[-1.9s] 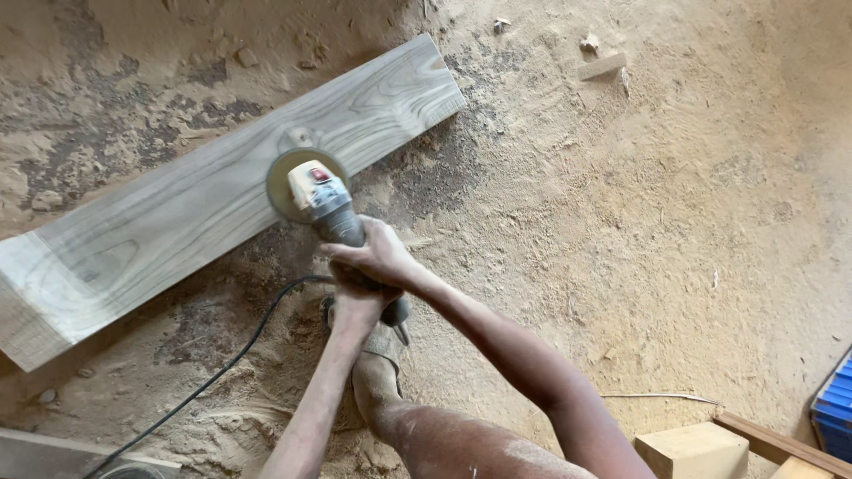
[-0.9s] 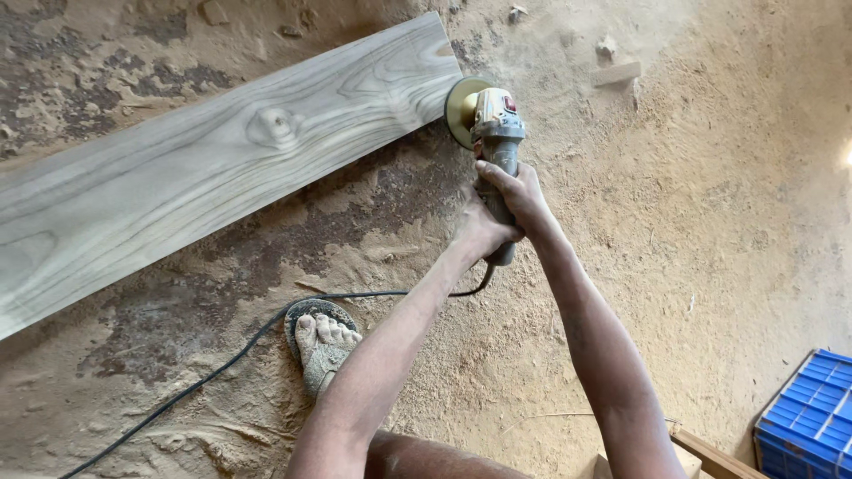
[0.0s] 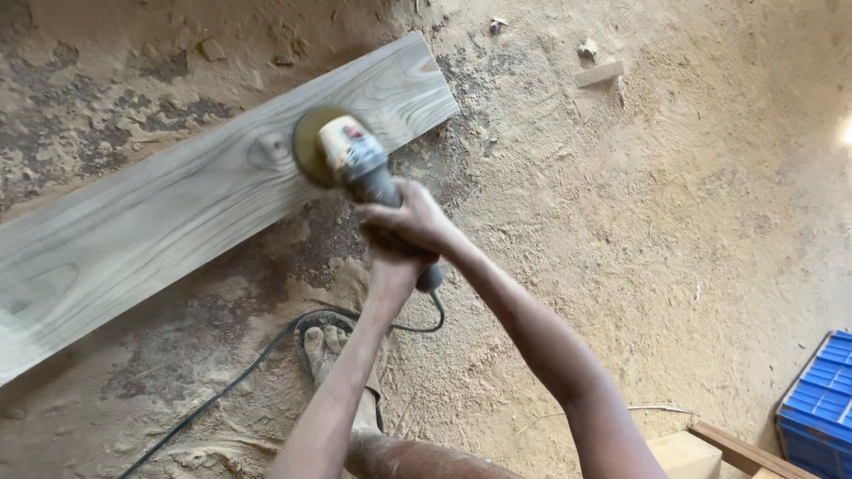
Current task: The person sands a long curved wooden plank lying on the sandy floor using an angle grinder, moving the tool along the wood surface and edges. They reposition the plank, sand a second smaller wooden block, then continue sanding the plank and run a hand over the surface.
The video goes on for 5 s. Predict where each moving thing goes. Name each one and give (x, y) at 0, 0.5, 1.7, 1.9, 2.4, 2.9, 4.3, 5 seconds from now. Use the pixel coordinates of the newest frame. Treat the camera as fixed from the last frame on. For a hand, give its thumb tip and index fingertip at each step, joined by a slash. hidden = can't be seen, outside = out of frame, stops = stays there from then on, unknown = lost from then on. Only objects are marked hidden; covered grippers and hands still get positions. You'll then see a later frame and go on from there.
corded angle grinder: (370, 180) (434, 114) (449, 136) (404, 185) (370, 173) (424, 166) (174, 273) (308, 226)
left hand: (434, 240)/(398, 221) (470, 196)/(419, 142) (481, 214)/(446, 175) (452, 247)/(427, 224) (426, 232)/(401, 214) (468, 238)/(439, 209) (274, 281)/(240, 272) (371, 291)/(335, 265)
right hand: (365, 213)/(374, 205) (407, 118)/(411, 128) (428, 146)/(434, 149) (392, 211)/(401, 207) (355, 203)/(371, 197) (409, 189)/(419, 195) (175, 312)/(192, 277) (300, 256)/(318, 249)

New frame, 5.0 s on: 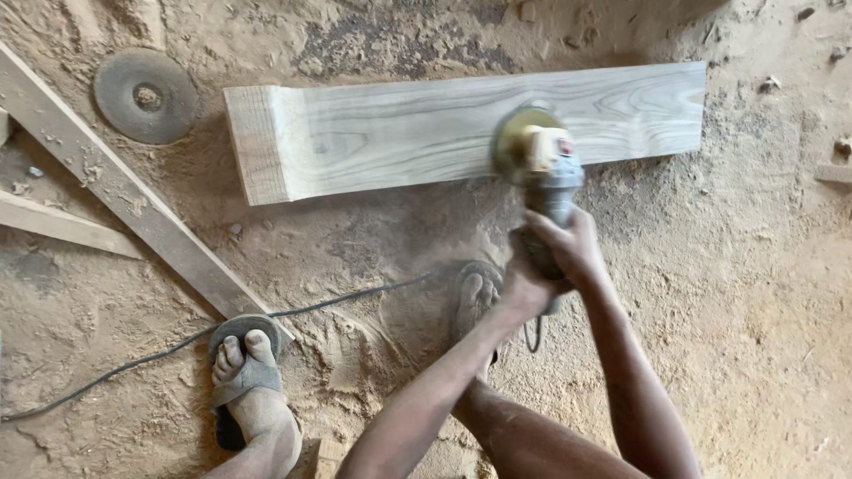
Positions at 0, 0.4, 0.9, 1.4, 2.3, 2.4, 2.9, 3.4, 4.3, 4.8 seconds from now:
corded angle grinder: (550, 193) (423, 232) (560, 209) (499, 152) (473, 233) (486, 229) (612, 231) (633, 254) (658, 271) (728, 311)
long wooden plank with a curved end: (466, 129) (466, 129) (466, 129) (466, 129) (466, 129) (466, 129) (466, 129) (480, 125) (476, 126) (447, 55)
left hand: (582, 272)/(551, 235) (487, 276)/(456, 251) (590, 281)/(556, 254) (531, 228)/(512, 201) (528, 297)/(478, 260) (536, 306)/(485, 262) (301, 220)/(267, 84) (247, 121)/(316, 151) (281, 149)/(278, 149) (95, 44)/outside
right hand: (532, 214)/(538, 215) (417, 263)/(429, 232) (545, 230)/(551, 231) (480, 175)/(487, 176) (458, 260)/(470, 244) (472, 256)/(483, 243) (586, 246)/(587, 241) (613, 266)/(609, 264) (643, 282)/(635, 274) (711, 318)/(705, 304)

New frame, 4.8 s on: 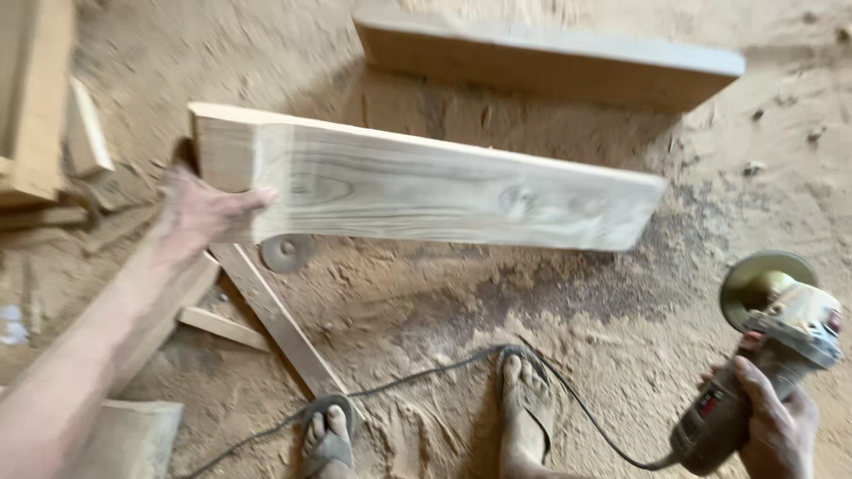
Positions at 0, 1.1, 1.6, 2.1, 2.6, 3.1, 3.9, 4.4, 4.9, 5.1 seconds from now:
corded angle grinder: (768, 362) (732, 332) (658, 329) (688, 356) (703, 356) (705, 333) (712, 382) (657, 367) (635, 369) (635, 374)
long wooden plank with a curved end: (426, 186) (204, 295) (187, 263) (147, 316) (271, 254) (362, 116) (404, 255) (398, 276) stops
left hand: (274, 203)/(245, 146) outside outside outside unknown
right hand: (749, 370)/(745, 360) (709, 340)/(697, 323) (643, 336)/(632, 331) (669, 364)/(655, 355) (685, 363)/(671, 350) (680, 344)/(668, 332) (695, 396)/(682, 366) (640, 380)/(632, 365) (619, 377)/(614, 365) (618, 383)/(614, 372)

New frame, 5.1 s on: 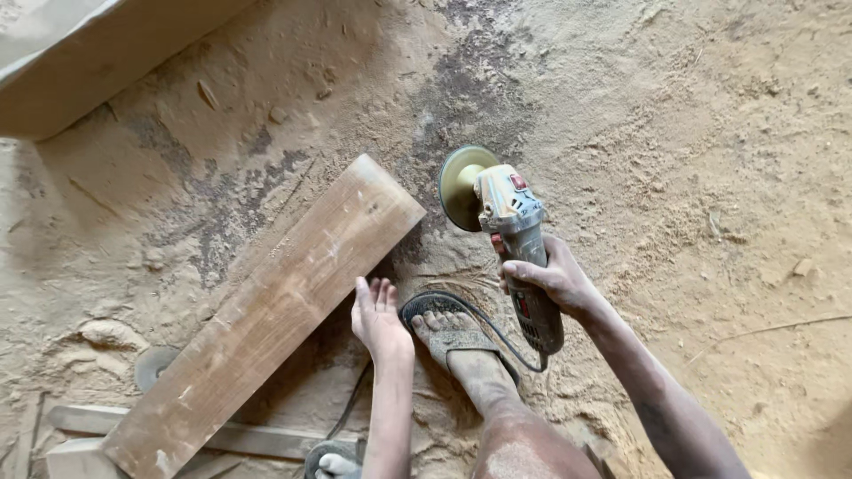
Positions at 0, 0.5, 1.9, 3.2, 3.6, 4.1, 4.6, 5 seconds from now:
corded angle grinder: (519, 242) (516, 238) (495, 267) (495, 248) (509, 242) (487, 250) (473, 238) (468, 246)
left hand: (358, 283)/(365, 283) (315, 303)/(331, 283) (291, 329)/(307, 292) (310, 331)/(326, 298) (307, 329)/(320, 294) (307, 331)/(322, 295) (307, 335)/(322, 299) (301, 340)/(313, 301)
right hand: (507, 268)/(505, 250) (513, 271)/(499, 257) (503, 306)/(477, 299) (499, 284)/(486, 271) (505, 282)/(494, 265) (481, 298)/(467, 265) (475, 280)/(463, 261) (482, 275)/(465, 286)

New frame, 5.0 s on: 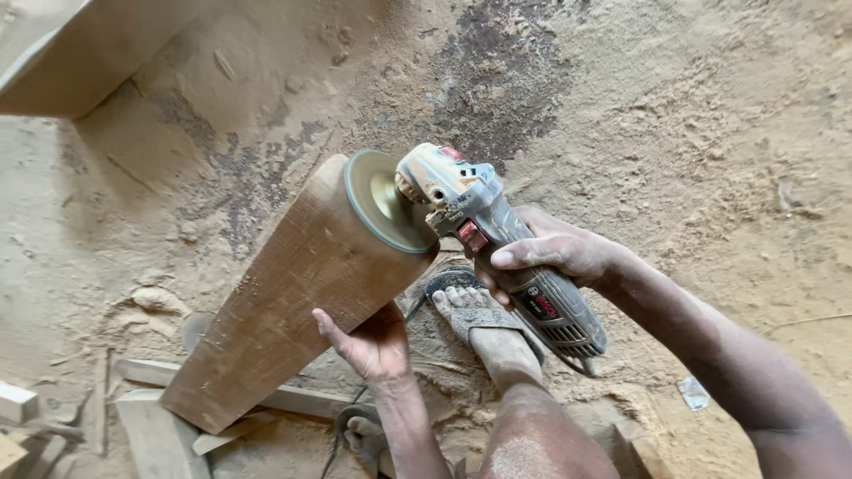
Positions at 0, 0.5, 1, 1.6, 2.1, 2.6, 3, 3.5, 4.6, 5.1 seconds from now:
corded angle grinder: (486, 226) (455, 205) (492, 238) (557, 230) (538, 242) (555, 248) (525, 259) (513, 256) (528, 260) (534, 268)
long wooden plank with a curved end: (296, 295) (305, 304) (302, 297) (299, 316) (303, 321) (314, 312) (314, 310) (315, 312) (310, 309) (302, 313)
left hand: (319, 316)/(333, 275) (326, 319)/(338, 276) (332, 315)/(346, 273) (301, 359)/(306, 326) (300, 370)/(308, 327) (308, 358)/(321, 317) (311, 350)/(323, 310) (322, 349)/(335, 309) (310, 349)/(320, 306) (326, 330)/(336, 291)
right hand: (499, 260)/(483, 268) (478, 226)/(445, 249) (502, 280)/(475, 265) (589, 260)/(529, 258) (550, 279)/(511, 252) (578, 268)/(523, 271) (544, 272)/(504, 286) (527, 272)/(493, 290) (537, 282)/(513, 306) (553, 291)/(522, 311)

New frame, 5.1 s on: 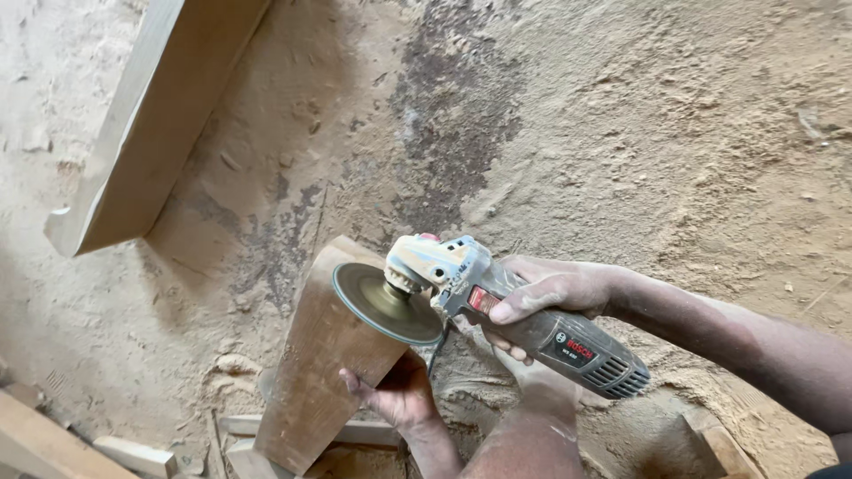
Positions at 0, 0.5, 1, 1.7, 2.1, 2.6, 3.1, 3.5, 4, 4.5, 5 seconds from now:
corded angle grinder: (486, 293) (485, 291) (483, 260) (470, 272) (508, 303) (454, 244) (436, 254) (445, 237) (421, 250) (415, 248) (425, 246)
left hand: (345, 375)/(358, 333) (342, 379)/(352, 336) (345, 376)/(353, 340) (355, 376)/(364, 336) (342, 387)/(351, 341) (404, 372)/(336, 395) (407, 379)/(333, 395) (404, 383)/(334, 406) (327, 416)/(345, 368) (331, 413)/(347, 371) (329, 422)/(338, 380)
right hand: (499, 316)/(490, 335) (489, 312)/(483, 329) (487, 276)/(478, 293) (472, 292)/(483, 310) (520, 336)/(509, 328) (449, 265)/(468, 288) (431, 281)/(448, 288) (441, 263)/(453, 266) (414, 280)/(423, 279) (413, 279)/(406, 274) (421, 273)/(428, 277)

